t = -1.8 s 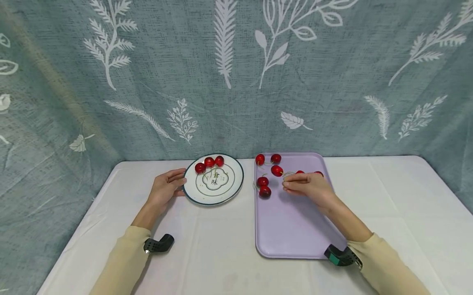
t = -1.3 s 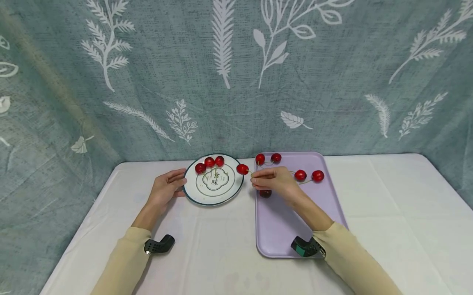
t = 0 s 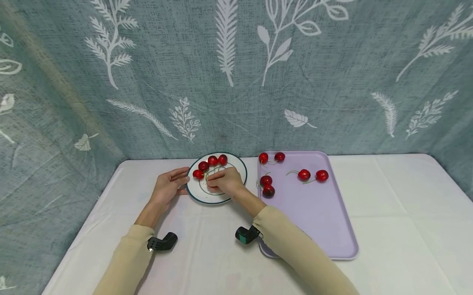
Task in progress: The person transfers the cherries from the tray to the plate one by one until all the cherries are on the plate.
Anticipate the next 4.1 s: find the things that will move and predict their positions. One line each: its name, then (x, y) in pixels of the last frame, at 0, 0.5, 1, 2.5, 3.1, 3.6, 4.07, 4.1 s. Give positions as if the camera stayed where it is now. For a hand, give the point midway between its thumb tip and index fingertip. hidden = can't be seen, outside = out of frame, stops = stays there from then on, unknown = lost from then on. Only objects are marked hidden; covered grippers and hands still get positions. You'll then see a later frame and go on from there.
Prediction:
red cherry: (321, 175) (321, 175) (321, 175) (321, 175) (321, 175) (319, 170) (316, 166) (316, 166)
right hand: (199, 180) (201, 177) (201, 177) (280, 181) (306, 184) (306, 179) (305, 175) (305, 175)

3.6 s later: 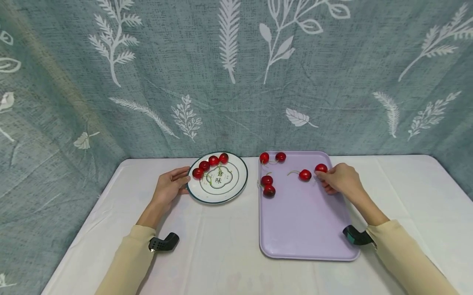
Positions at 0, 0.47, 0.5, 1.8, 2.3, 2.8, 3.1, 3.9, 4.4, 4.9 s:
red cherry: (321, 170) (317, 165) (317, 166) (302, 154) (278, 153) (242, 162) (235, 162) (232, 164) stops
right hand: (307, 179) (307, 175) (307, 175) (284, 164) (267, 164) (232, 171) (225, 172) (218, 170) (215, 169) (212, 170)

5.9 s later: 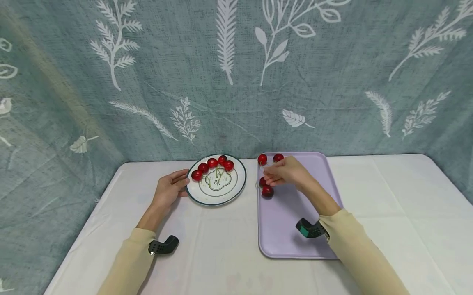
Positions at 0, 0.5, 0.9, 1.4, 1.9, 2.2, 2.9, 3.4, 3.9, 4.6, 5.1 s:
red cherry: (302, 177) (302, 177) (303, 173) (300, 169) (299, 168) (298, 168) (293, 164) (269, 160) (248, 165) (212, 178) (199, 188)
right hand: (255, 173) (281, 185) (288, 182) (290, 177) (287, 180) (284, 175) (288, 174) (268, 167) (250, 169) (218, 178) (204, 184)

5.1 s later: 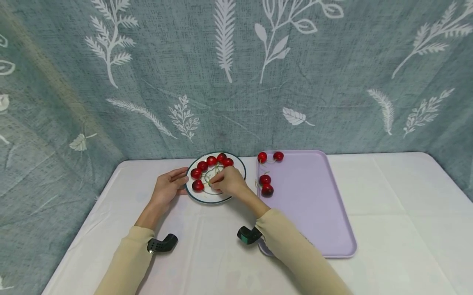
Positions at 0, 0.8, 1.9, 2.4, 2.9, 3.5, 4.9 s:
right hand: (203, 183) (203, 178) (231, 154) (253, 155) (259, 165) (254, 168) (255, 166)

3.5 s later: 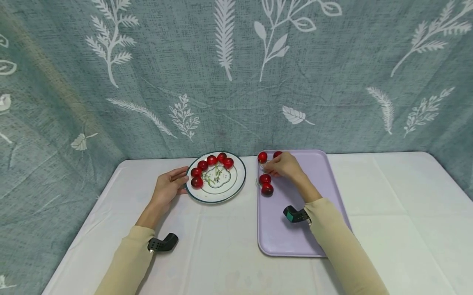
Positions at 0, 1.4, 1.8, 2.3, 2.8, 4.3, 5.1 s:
red cherry: (262, 157) (263, 155) (266, 153) (272, 153) (270, 155) (229, 168) (211, 190)
right hand: (255, 167) (255, 165) (262, 159) (269, 152) (261, 150) (231, 159) (210, 177)

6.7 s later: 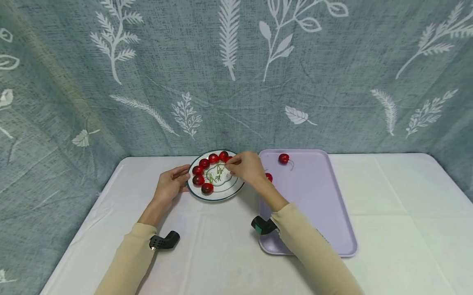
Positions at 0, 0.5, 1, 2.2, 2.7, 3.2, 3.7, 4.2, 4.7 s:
red cherry: (284, 158) hidden hidden (283, 155) (275, 150) (256, 151) (246, 151) (236, 155) (236, 160)
right hand: (218, 165) (244, 153) (261, 153) (280, 160) (272, 156) (254, 159) (240, 161) (227, 167) (222, 168)

